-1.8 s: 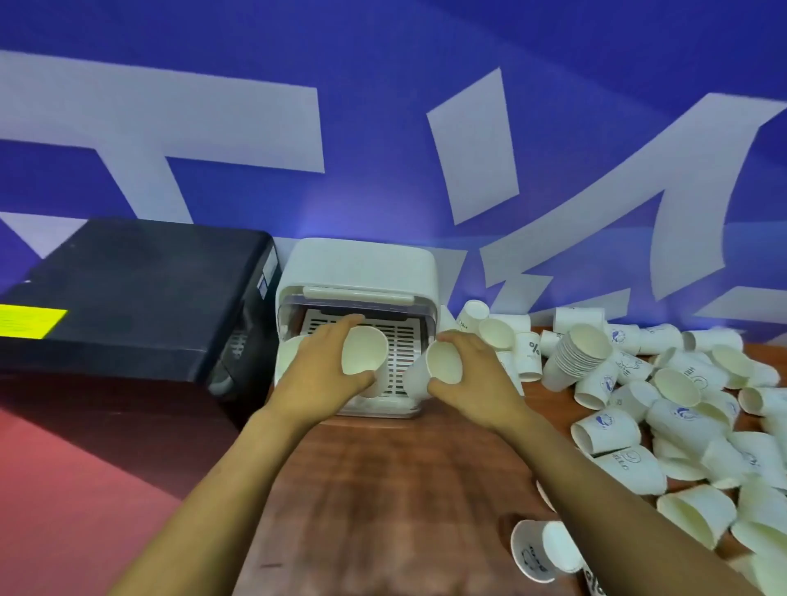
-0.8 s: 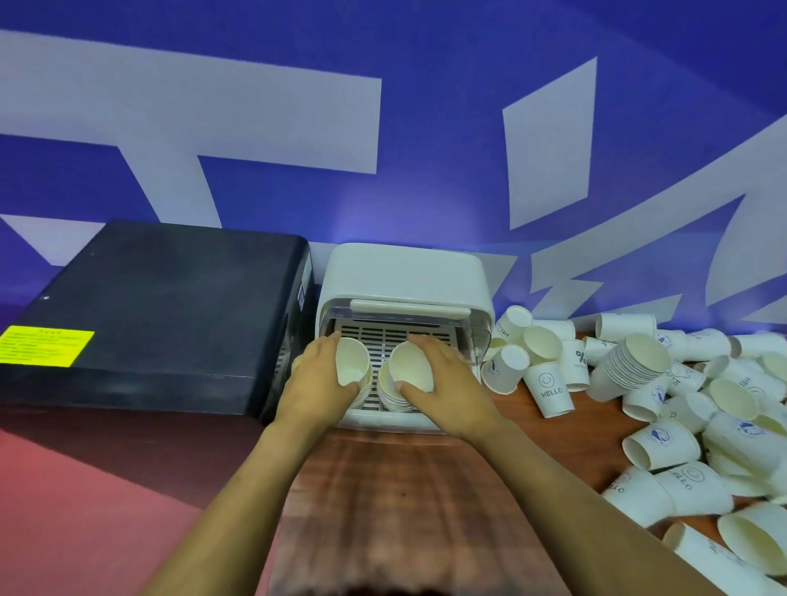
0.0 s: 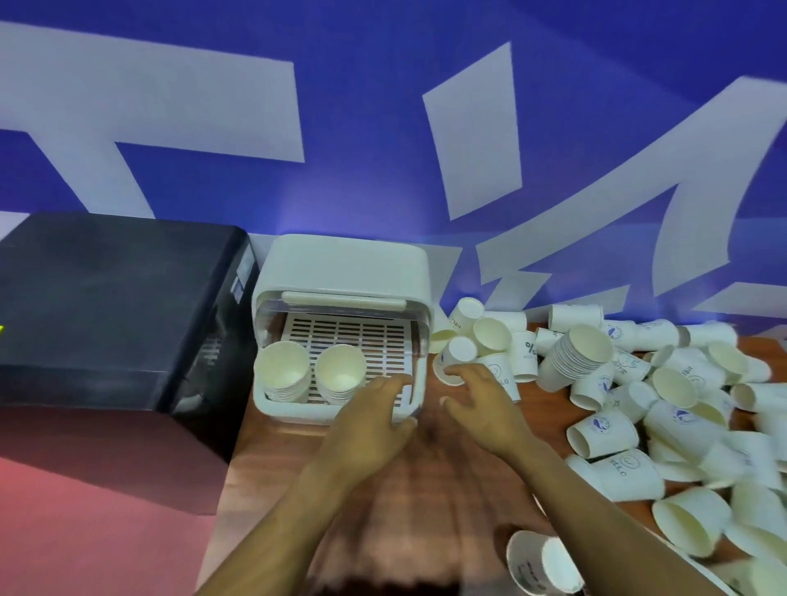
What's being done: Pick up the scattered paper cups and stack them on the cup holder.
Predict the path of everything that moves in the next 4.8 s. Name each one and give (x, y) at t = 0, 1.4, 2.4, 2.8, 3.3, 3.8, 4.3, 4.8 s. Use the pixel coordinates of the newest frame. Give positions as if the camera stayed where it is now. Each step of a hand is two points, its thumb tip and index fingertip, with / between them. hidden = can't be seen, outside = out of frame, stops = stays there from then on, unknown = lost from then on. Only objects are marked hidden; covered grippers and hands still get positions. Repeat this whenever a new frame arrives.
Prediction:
white paper cup with blue print: (455, 359) (471, 347) (454, 385) (381, 385) (267, 350) (274, 349) (285, 365) (280, 365)
HELLO smiley paper cup: (500, 375) (500, 378) (522, 391) (457, 391) (364, 357) (340, 358) (339, 367) (341, 364)
left hand: (415, 414)/(416, 371) (478, 353)/(466, 330) (465, 421)/(445, 368) (416, 405)/(371, 359) (284, 373)/(254, 317) (291, 366)/(264, 322) (300, 396)/(261, 337) (371, 404)/(376, 375)
right hand: (441, 397)/(443, 366) (499, 385)/(509, 338) (512, 417)/(532, 350) (444, 416)/(462, 358) (349, 387)/(379, 317) (324, 376)/(352, 318) (329, 405)/(354, 350) (389, 409)/(388, 390)

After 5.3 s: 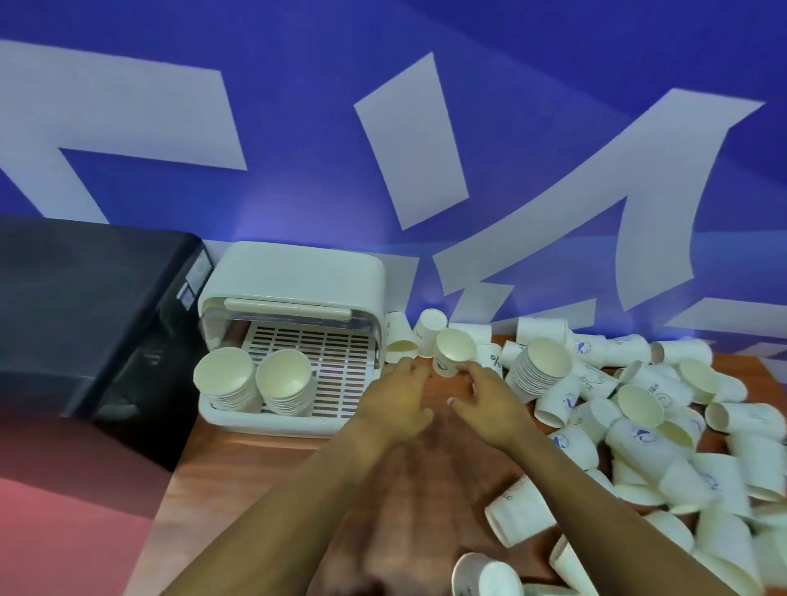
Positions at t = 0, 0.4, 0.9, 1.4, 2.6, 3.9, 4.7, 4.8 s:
white paper cup: (398, 338) (398, 338) (402, 324) (426, 335) (276, 386) (214, 361) (222, 369) (222, 369)
white paper cup: (453, 350) (451, 351) (447, 353) (458, 357) (377, 387) (277, 373) stops
left hand: (432, 404)/(431, 366) (432, 357)/(420, 325) (421, 348)/(419, 329) (443, 363)/(435, 336) (311, 398)/(287, 345) (230, 367)/(214, 324) (309, 408)/(316, 361) (337, 407)/(347, 362)
right hand: (447, 395)/(455, 362) (453, 364)/(463, 328) (442, 355)/(455, 320) (457, 355)/(466, 322) (341, 395)/(371, 356) (245, 389)/(278, 337) (349, 410)/(358, 368) (372, 406)/(381, 367)

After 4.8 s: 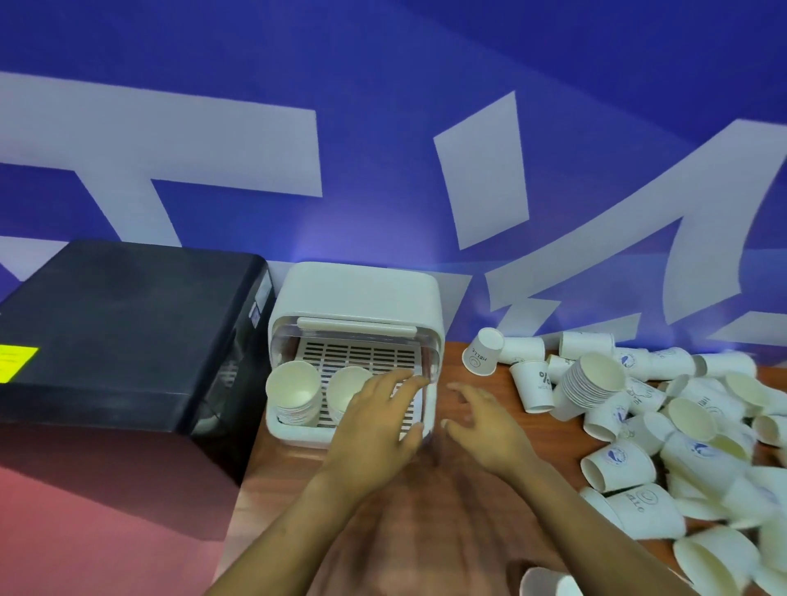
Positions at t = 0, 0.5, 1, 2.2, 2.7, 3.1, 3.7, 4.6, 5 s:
HELLO smiley paper cup: (483, 351) (483, 351) (487, 348) (504, 403) (456, 397) (390, 408) (302, 384) (287, 369) (291, 376)
paper cup with percent sign: (532, 385) (532, 385) (527, 370) (564, 420) (547, 420) (479, 430) (397, 400) (356, 370) (360, 375)
left hand: (420, 422)/(425, 378) (506, 397)/(509, 356) (503, 364)/(499, 321) (518, 415)/(497, 383) (470, 416)/(444, 344) (396, 453)/(383, 376) (307, 416)/(288, 348) (304, 390)/(277, 341) (301, 399)/(277, 354)
right hand: (442, 420)/(445, 382) (517, 405)/(522, 368) (514, 379)/(523, 351) (554, 415)/(568, 389) (534, 423)/(554, 366) (463, 438)/(485, 385) (386, 425)/(405, 364) (339, 392)/(368, 333) (344, 395)/(370, 340)

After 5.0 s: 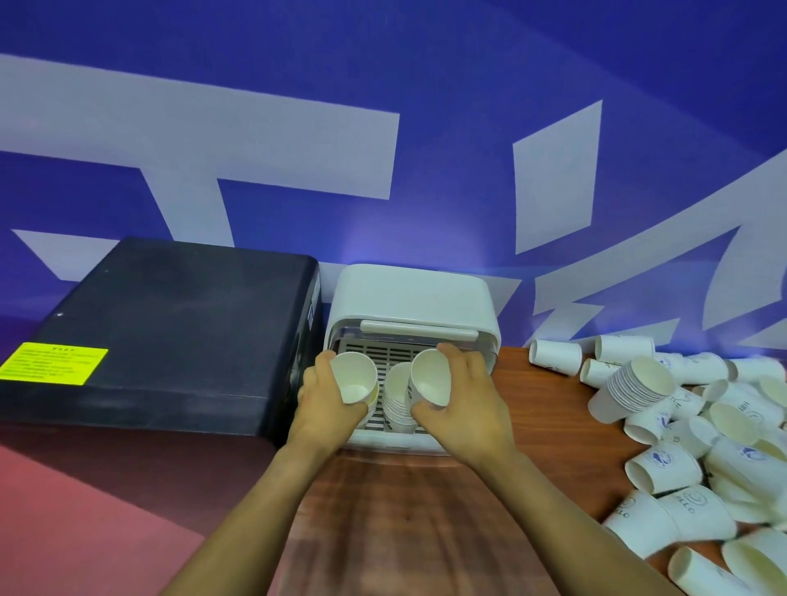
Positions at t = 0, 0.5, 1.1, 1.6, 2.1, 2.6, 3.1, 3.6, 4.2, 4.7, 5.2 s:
paper cup with percent sign: (429, 379) (417, 389) (413, 388) (413, 388) (413, 388) (413, 388) (413, 388) (413, 388) (413, 388) hidden hidden
white paper cup with dark lettering: (596, 593) (596, 593) (596, 593) (596, 593) (599, 591) (583, 548) (506, 485) (396, 448) (347, 369) (356, 364) (360, 382)
white paper cup: (705, 574) (705, 574) (705, 574) (705, 574) (718, 588) (726, 548) (634, 486) (488, 471) (441, 389) (421, 382) (415, 391)
left hand: (367, 402)/(340, 356) (366, 412)/(338, 358) (448, 457)/(437, 388) outside/(610, 513) outside/(630, 545) (647, 577)/(602, 526) (559, 541)/(518, 465) (421, 510)/(396, 433) (357, 409)/(331, 339) (372, 392)/(352, 337) (372, 422)/(357, 364)
right hand: (417, 399)/(439, 343) (403, 405)/(429, 350) (482, 476)/(494, 418) (676, 547)/(665, 515) outside/(712, 545) (749, 585)/(723, 507) (651, 521)/(642, 465) (486, 506)/(504, 429) (428, 404)/(450, 346) (407, 395)/(418, 347) (412, 422)/(421, 366)

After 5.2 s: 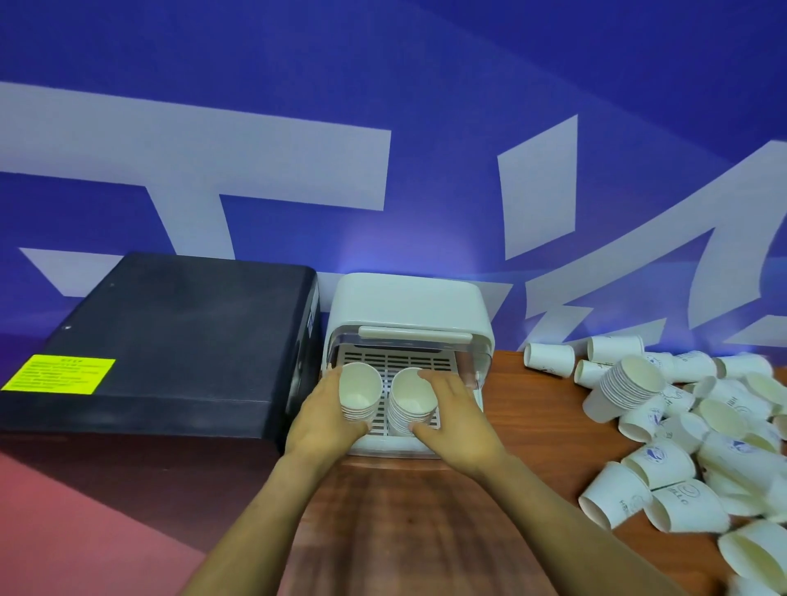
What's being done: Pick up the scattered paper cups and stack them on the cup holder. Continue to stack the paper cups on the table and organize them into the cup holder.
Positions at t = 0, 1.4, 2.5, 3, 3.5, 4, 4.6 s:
stack of paper cups: (359, 403) (372, 371) (359, 358) stops
stack of paper cups: (409, 408) (419, 389) (404, 357) stops
HELLO smiley paper cup: (614, 495) (614, 495) (614, 495) (614, 495) (614, 495) (619, 481) (581, 449)
paper cup with blue logo: (658, 463) (658, 463) (658, 463) (658, 463) (658, 463) (655, 466) (654, 447)
left hand: (373, 424)/(356, 369) (393, 388)/(359, 357) (404, 395)/(357, 369) (500, 461)/(486, 436) (621, 483)/(591, 444) (646, 499)/(605, 452) (604, 471)/(567, 420)
right hand: (411, 423)/(418, 368) (406, 403)/(430, 372) (411, 382)/(427, 358) (537, 471)/(538, 456) (690, 491)/(684, 459) (694, 470)/(656, 428) (674, 468)/(655, 422)

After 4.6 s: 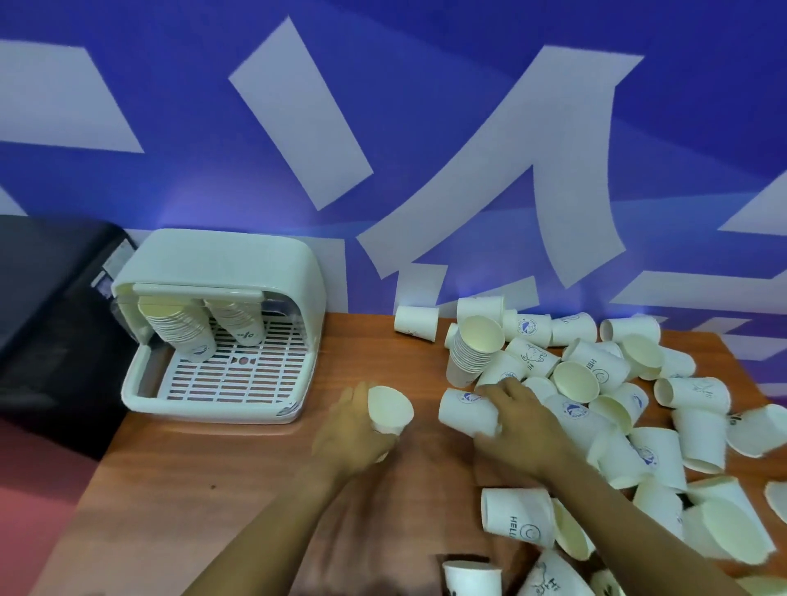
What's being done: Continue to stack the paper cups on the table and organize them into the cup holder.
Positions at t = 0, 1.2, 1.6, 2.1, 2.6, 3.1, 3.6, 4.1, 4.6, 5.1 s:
HELLO smiley paper cup: (387, 414) (168, 357) (183, 375) (168, 373) (168, 373) (168, 373) (168, 373) (168, 373) (168, 373) hidden
paper cup with blue logo: (469, 412) (208, 371) (214, 380) stops
paper cup with percent sign: (472, 579) (472, 579) (472, 579) (472, 579) (472, 579) outside (440, 556) (341, 432) (194, 405) (132, 353)
HELLO smiley paper cup: (518, 515) (518, 515) (518, 515) (518, 515) (518, 515) (521, 518) (513, 503) (442, 438) (276, 404) (190, 360)
left hand: (397, 436)/(377, 384) (166, 377)/(153, 331) (179, 389)/(166, 350) (179, 397)/(178, 341) (381, 519)/(387, 447) (507, 589)/(447, 513) (469, 552)/(430, 502) (355, 458)/(317, 402) (188, 423)/(167, 371) (133, 371)/(99, 323)
right hand: (471, 434)/(472, 385) (184, 382)/(214, 334) (187, 394)/(221, 347) (216, 412)/(242, 358) (451, 498)/(461, 454) (538, 541)/(526, 475) (527, 517)/(518, 460) (436, 468)/(449, 403) (259, 431)/(294, 372) (173, 382)/(208, 324)

